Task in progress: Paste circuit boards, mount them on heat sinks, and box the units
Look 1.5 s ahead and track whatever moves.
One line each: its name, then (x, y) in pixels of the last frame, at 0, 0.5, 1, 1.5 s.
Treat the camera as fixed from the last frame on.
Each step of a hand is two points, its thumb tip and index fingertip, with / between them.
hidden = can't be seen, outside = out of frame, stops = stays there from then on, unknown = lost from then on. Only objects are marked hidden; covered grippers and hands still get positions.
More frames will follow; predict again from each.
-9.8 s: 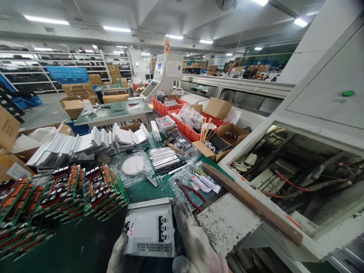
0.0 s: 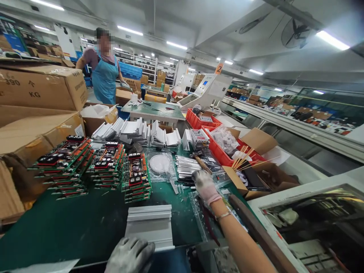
thin black strip: (189, 180) (166, 252) (182, 242) (183, 242)
left hand: (148, 250)/(154, 248) (153, 258)/(155, 263) (155, 250)/(158, 249) (150, 249)/(155, 248)
right hand: (195, 179)/(193, 179) (183, 257)/(176, 260) (212, 240)/(206, 241) (209, 238)/(204, 240)

